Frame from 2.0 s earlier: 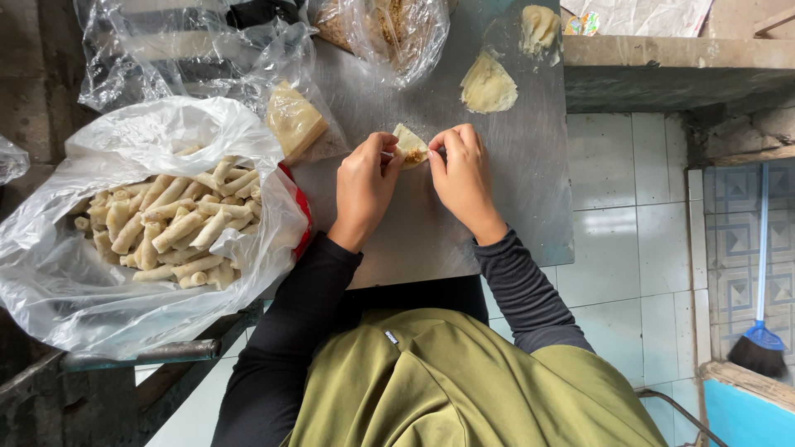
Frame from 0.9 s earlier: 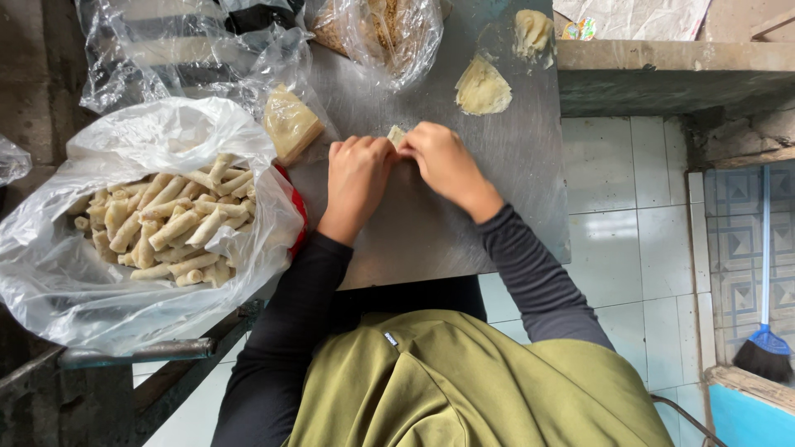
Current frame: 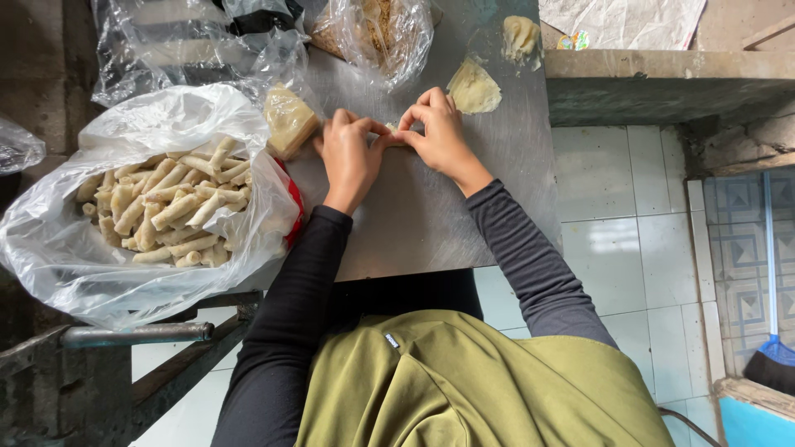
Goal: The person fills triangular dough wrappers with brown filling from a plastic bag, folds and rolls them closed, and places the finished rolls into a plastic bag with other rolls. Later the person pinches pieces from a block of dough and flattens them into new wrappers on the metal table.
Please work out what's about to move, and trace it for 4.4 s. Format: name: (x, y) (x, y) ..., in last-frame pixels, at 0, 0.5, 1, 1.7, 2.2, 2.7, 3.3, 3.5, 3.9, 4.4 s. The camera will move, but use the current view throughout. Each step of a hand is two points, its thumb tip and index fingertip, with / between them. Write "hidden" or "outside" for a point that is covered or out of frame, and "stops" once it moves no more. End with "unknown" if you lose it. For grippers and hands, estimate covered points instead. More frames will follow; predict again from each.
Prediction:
triangular dough wrapper: (393, 137) (390, 128) (391, 118) (152, 205) hidden hidden hidden hidden hidden hidden
triangular dough wrapper: hidden hidden hidden (484, 91) (385, 152) (393, 159) stops
small clear plastic spoon: hidden hidden hidden hidden hidden hidden hidden (395, 28) (406, 37) (421, 160)
left hand: (392, 138)/(383, 133) (378, 124)/(363, 109) (386, 124)/(383, 114) (144, 222)/(140, 222) (357, 194)/(352, 178) (379, 168)/(371, 167) (370, 156)/(366, 147) (368, 156)/(364, 146) (367, 154)/(362, 149) (368, 161)/(364, 153)
right hand: (396, 137)/(405, 131) (394, 116)/(405, 110) (458, 77)/(462, 70) (493, 75)/(495, 80) (394, 142)/(396, 139) (386, 52)/(396, 47) (407, 5)/(404, 2) (408, 28)/(406, 24) (425, 48)/(419, 43) (447, 168)/(441, 163)

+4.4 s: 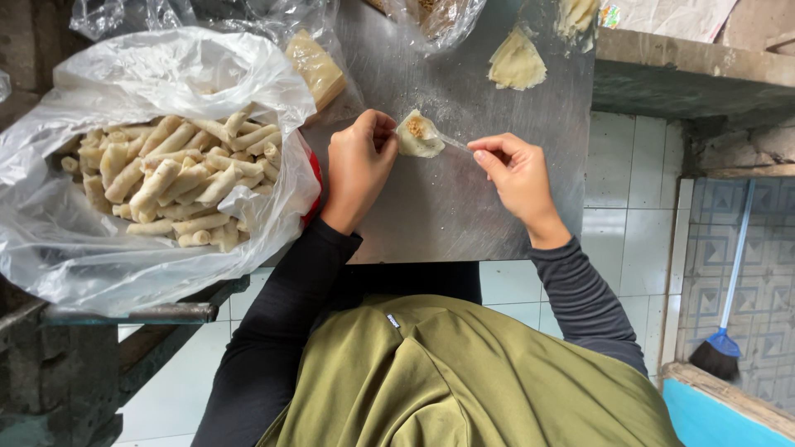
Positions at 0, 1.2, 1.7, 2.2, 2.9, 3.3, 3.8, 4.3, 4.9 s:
triangular dough wrapper: (419, 137) (420, 132) (418, 130) (414, 127) (412, 120) (411, 119) (408, 116) (408, 98) hidden
left hand: (393, 135)/(389, 127) (407, 134)/(404, 124) (408, 136)/(403, 136) (407, 148)/(403, 140) (398, 118)/(399, 119) (399, 116)/(396, 121) (403, 119)/(396, 117) (398, 49)/(392, 46) (207, 175)/(193, 172)
right hand: (476, 152)/(470, 146) (445, 91)/(457, 74) (437, 141)/(444, 132) (417, 144)/(422, 127) (417, 124)/(422, 117) (417, 125)/(423, 123) (414, 118)/(420, 116) (428, 44)/(440, 46) (500, 74)/(505, 70)

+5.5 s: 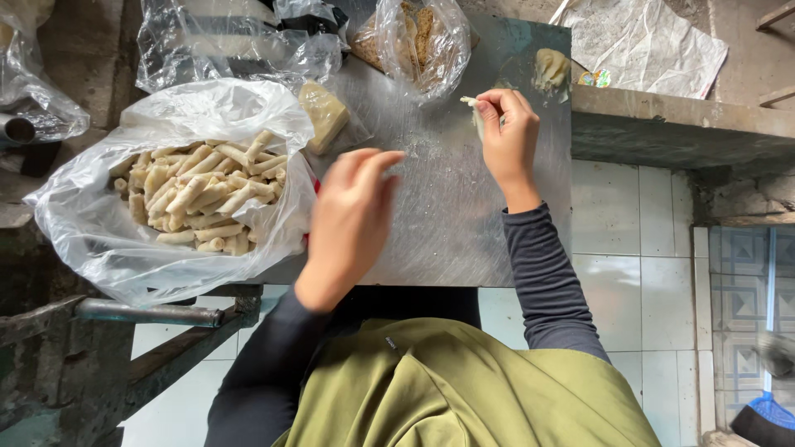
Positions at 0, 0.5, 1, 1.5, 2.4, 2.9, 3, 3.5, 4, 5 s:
triangular dough wrapper: (475, 107) (481, 147) (429, 176) (413, 194) (414, 200) stops
triangular dough wrapper: hidden (497, 151) (493, 150) (474, 179) (483, 180) stops
small clear plastic spoon: hidden hidden hidden hidden hidden (451, 46) (457, 49) (461, 153) (446, 214) (481, 164)
left hand: (390, 186)/(393, 163) (458, 184)/(454, 116) (430, 174)/(423, 175) (401, 195)/(400, 167) (388, 204)/(380, 201) (387, 205)/(383, 193) stops
right hand: (483, 99)/(486, 100) (500, 126)/(495, 129) (500, 128)/(495, 132) (464, 186)/(467, 180) (467, 40)/(465, 32) (467, 56)/(462, 48) (475, 58)/(471, 50) (511, 181)/(501, 172) (489, 238)/(479, 223) (527, 202)/(519, 192)

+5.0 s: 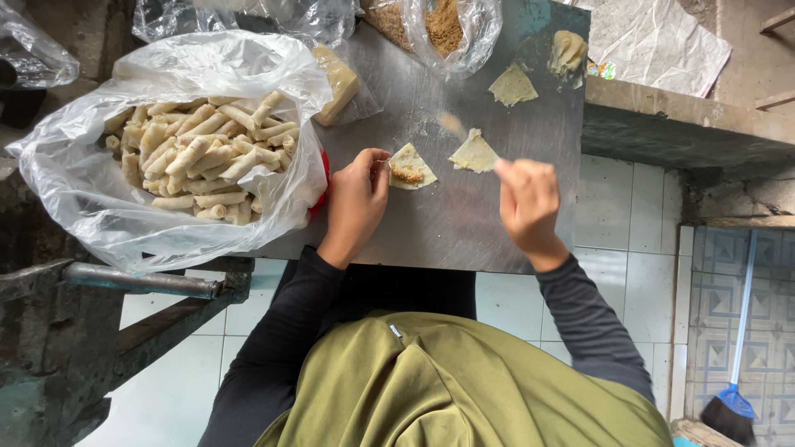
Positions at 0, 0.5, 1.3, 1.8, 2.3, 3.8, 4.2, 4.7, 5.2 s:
triangular dough wrapper: (410, 170) (411, 167) (403, 163) (402, 159) (406, 159) (413, 135) hidden hidden hidden
triangular dough wrapper: (475, 153) (475, 153) (475, 153) (475, 153) (475, 153) (453, 147) (412, 158) stops
small clear plastic spoon: (470, 138) (427, 32) (427, 32) (427, 32) (427, 32) hidden hidden hidden outside
left hand: (385, 166)/(384, 156) (395, 168)/(394, 156) (393, 183)/(392, 179) (396, 162)/(390, 160) (394, 166)/(395, 164) (404, 140)/(401, 137) (206, 139)/(190, 133) (392, 160)/(381, 152) (392, 157)/(389, 156)
right hand: (508, 173)/(500, 161) (437, 149)/(445, 144) (406, 184)/(407, 168) (405, 163)/(409, 158) (409, 168)/(414, 165) (447, 149)/(453, 148) (441, 96)/(441, 97) (422, 50)/(435, 39) outside

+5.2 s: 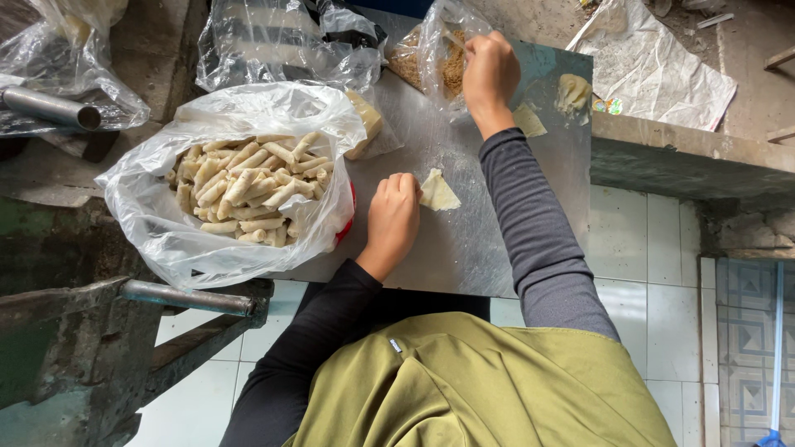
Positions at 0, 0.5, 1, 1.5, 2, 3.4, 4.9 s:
small clear plastic spoon: (456, 41) (480, 71) (460, 202) (459, 218) hidden hidden hidden
left hand: (416, 192)/(413, 191) (412, 196)/(405, 186) (411, 201)/(406, 188) (408, 200)/(410, 187) (425, 203)/(422, 189) (420, 214)/(421, 202) (423, 194)/(418, 192)
right hand: (470, 44)/(468, 38) (500, 86)/(498, 81) (486, 214)/(483, 210) (497, 241)/(484, 231) (481, 111)/(501, 97) (434, 212)/(434, 201) (435, 191)/(439, 190)

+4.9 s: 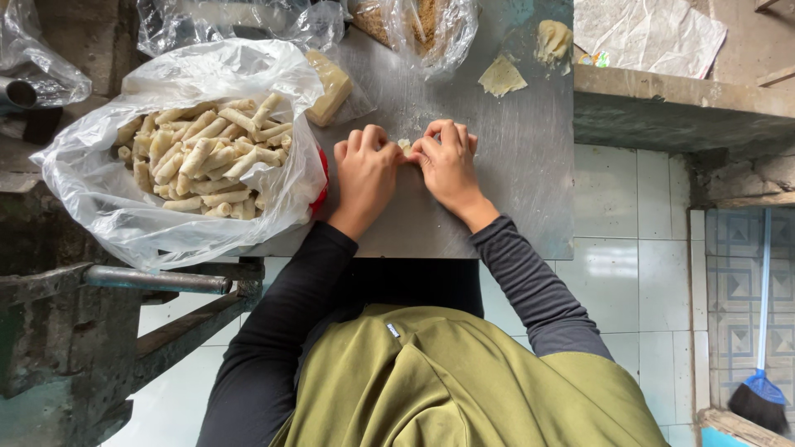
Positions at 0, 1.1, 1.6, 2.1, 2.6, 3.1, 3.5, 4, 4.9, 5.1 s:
triangular dough wrapper: (406, 150) (399, 131) (371, 151) hidden hidden hidden hidden hidden hidden hidden
triangular dough wrapper: (502, 77) (502, 77) (497, 71) (469, 75) (420, 150) stops
small clear plastic spoon: hidden hidden hidden hidden hidden hidden hidden (437, 23) (449, 45) (445, 127)
clear plastic bag of brown filling: (414, 27) (414, 27) (414, 27) (414, 27) (414, 27) outside (439, 4) (414, 21) stops
left hand: (401, 159)/(395, 157) (394, 109)/(385, 109) (361, 163)/(353, 155) (169, 171)/(163, 150) (182, 161)/(186, 158) (410, 9)/outside outside (408, 135)/(388, 118) (392, 154)/(390, 143) (394, 156)/(391, 145)
right hand: (414, 155)/(418, 154) (423, 83)/(429, 84) (494, 80)/(497, 79) (475, 89)/(473, 94) (441, 17)/(441, 16) outside outside (449, 21)/(450, 21) (476, 56)/(471, 49) (473, 131)/(469, 124)

